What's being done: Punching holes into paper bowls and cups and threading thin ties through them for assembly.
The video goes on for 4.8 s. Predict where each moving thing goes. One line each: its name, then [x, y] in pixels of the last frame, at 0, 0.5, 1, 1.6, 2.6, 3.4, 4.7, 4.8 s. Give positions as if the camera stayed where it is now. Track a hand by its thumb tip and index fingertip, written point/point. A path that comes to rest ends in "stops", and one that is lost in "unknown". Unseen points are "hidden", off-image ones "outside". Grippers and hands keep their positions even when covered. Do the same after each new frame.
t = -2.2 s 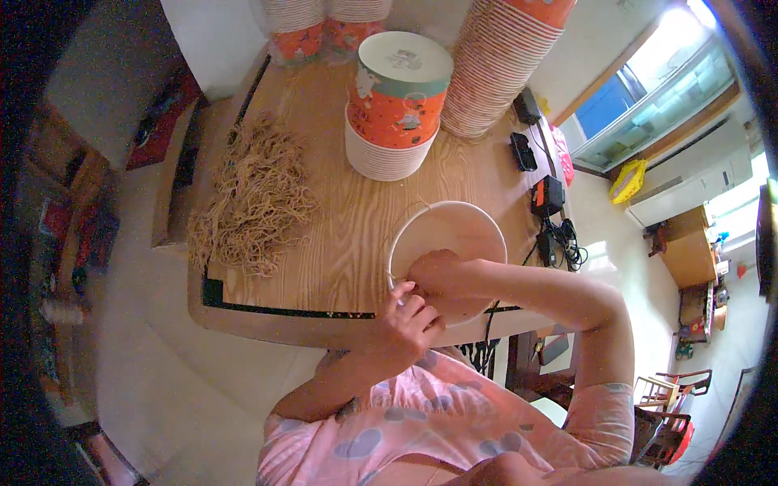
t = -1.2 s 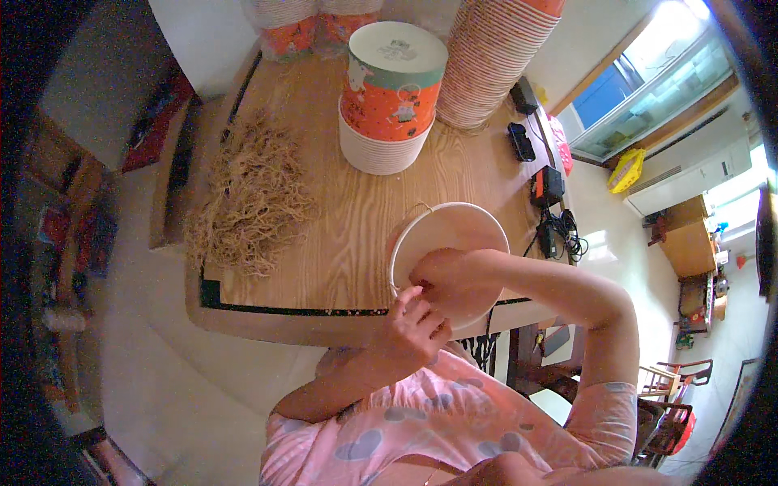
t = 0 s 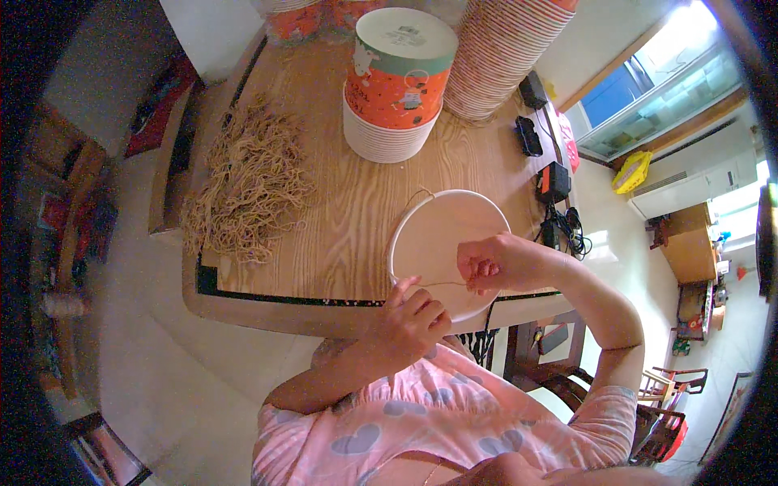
white paper bowl with orange outside: [447, 252] [448, 251] [446, 242] [420, 236] [415, 221] [421, 290] [425, 278] [419, 280]
thin twine tie: [446, 283] [448, 284] [443, 289] [466, 276] [448, 270] [438, 312] [464, 288] [463, 280]
left hand: [436, 330]/[440, 320] [437, 329]/[440, 319] [434, 322]/[441, 309] [450, 301]/[458, 280] [439, 277]/[440, 263] [439, 277]/[436, 276] [458, 287]/[459, 284] [453, 282]/[454, 279]
right hand: [478, 284]/[476, 278] [479, 286]/[477, 278] [469, 297]/[466, 286] [483, 290]/[455, 243] [450, 278]/[457, 266] [469, 286]/[468, 273] [472, 287]/[475, 286] [479, 275]/[475, 277]

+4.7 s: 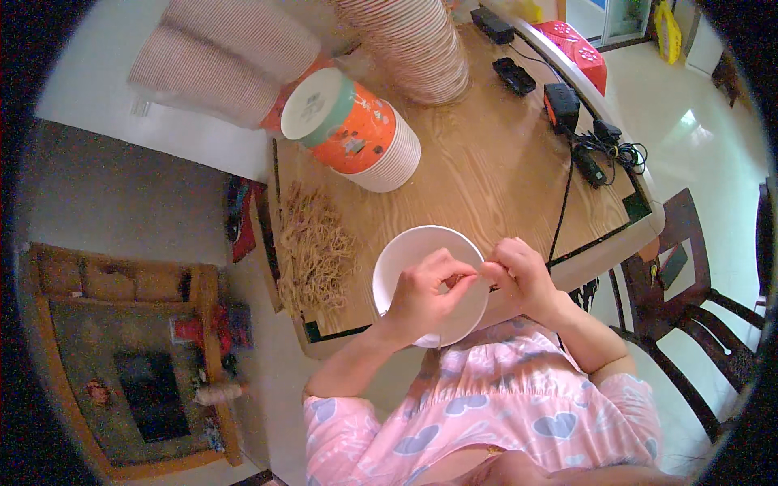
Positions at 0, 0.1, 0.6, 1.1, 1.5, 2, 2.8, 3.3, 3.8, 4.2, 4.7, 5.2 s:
white paper bowl with orange outside: [430, 282] [430, 285] [433, 285] [434, 285] [433, 285] [439, 298] [490, 316] [491, 322] [488, 324] [488, 316] [485, 310] [492, 306]
thin twine tie: [477, 276] [475, 268] [480, 259] [483, 254] [484, 256] [473, 240] [479, 252] [476, 256] [468, 258] [458, 247] [454, 251] [462, 239]
left hand: [469, 278]/[468, 275] [466, 273]/[465, 271] [466, 268]/[464, 263] [471, 266]/[468, 264] [474, 263]/[470, 261] [456, 242]/[455, 227] [470, 249]/[477, 248] [469, 255]/[474, 252] [465, 257]/[464, 253] [457, 258]/[455, 263] [449, 250]/[444, 260] [452, 248]/[458, 240]
right hand: [485, 272]/[492, 269] [492, 257]/[494, 258] [496, 247]/[494, 250] [494, 251]/[490, 249] [491, 259]/[488, 252] [499, 235]/[497, 236] [470, 230]/[465, 234] [465, 240]/[459, 240] [469, 246]/[478, 246] [457, 235]/[468, 236] [459, 241]/[469, 243] [448, 226]/[456, 229]

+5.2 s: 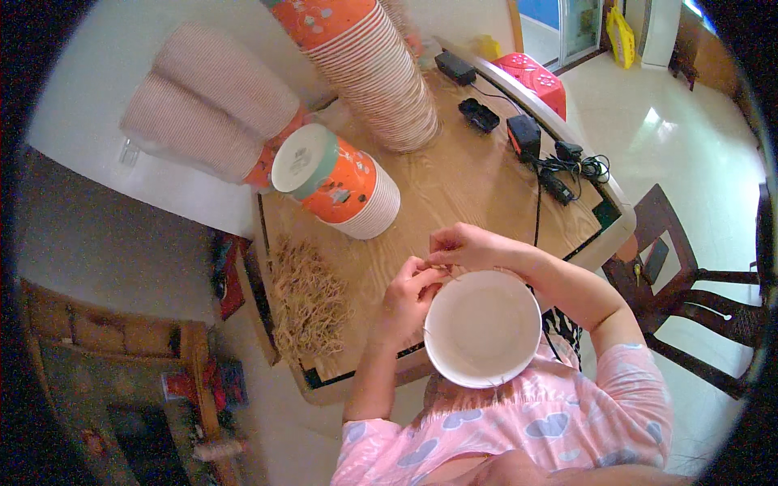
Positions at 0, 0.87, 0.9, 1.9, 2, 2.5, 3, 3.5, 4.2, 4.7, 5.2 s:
white paper bowl with orange outside: [483, 328] [474, 333] [475, 333] [474, 330] [473, 330] [492, 303] [468, 226] [456, 231] [467, 228] [462, 223] [451, 224]
thin twine tie: [446, 272] [429, 287] [429, 287] [436, 295] [436, 296] [437, 287] [446, 280] [463, 283] [473, 287] [472, 283] [468, 279]
left hand: [438, 281]/[443, 273] [417, 276]/[428, 271] [417, 276]/[428, 270] [425, 281]/[426, 272] [424, 281]/[425, 274] [429, 295]/[430, 292] [452, 295]/[453, 287] [461, 292]/[463, 287] [472, 298]/[469, 289] [470, 294]/[467, 290] [461, 291]/[465, 284]
right hand: [432, 262]/[440, 263] [436, 280]/[438, 272] [437, 281]/[438, 273] [436, 280]/[440, 271] [435, 280]/[438, 269] [448, 272]/[442, 270] [441, 272]/[426, 266] [473, 288]/[467, 282] [480, 307]/[473, 298] [484, 290]/[476, 284] [478, 293]/[473, 287]

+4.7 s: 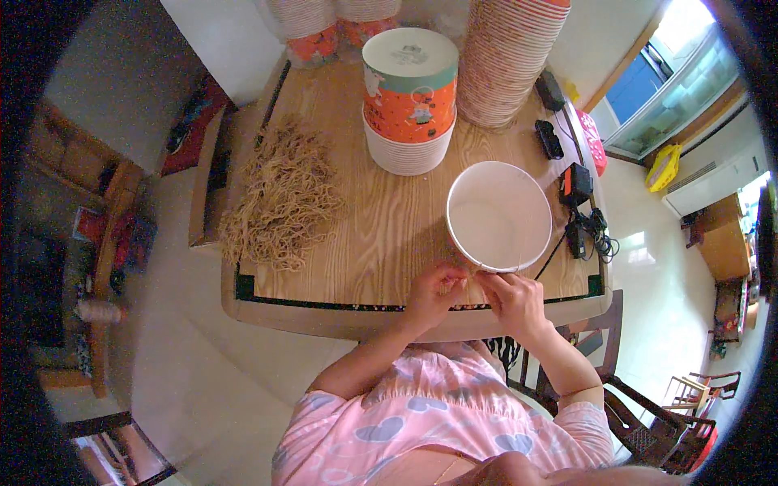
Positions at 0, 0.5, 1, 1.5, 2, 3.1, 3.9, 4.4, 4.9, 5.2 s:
thin twine tie: [474, 275] [478, 270] [478, 277] [483, 274] [478, 277] [481, 273] [481, 277] [481, 272] [499, 268] [504, 263]
left hand: [461, 284]/[461, 278] [459, 277]/[464, 272] [469, 275]/[470, 276] [472, 282]/[475, 279] [472, 288]/[475, 278] [472, 274]/[475, 270] [472, 279]/[476, 277] [462, 267]/[465, 271] [473, 254]/[483, 241] [480, 254]/[483, 247]
right hand: [487, 288]/[483, 279] [487, 289]/[486, 281] [489, 293]/[489, 287] [488, 295]/[488, 286] [487, 291]/[488, 281] [484, 289]/[486, 277] [490, 292]/[492, 284] [501, 287]/[501, 283] [512, 282]/[514, 275] [507, 280]/[510, 273]

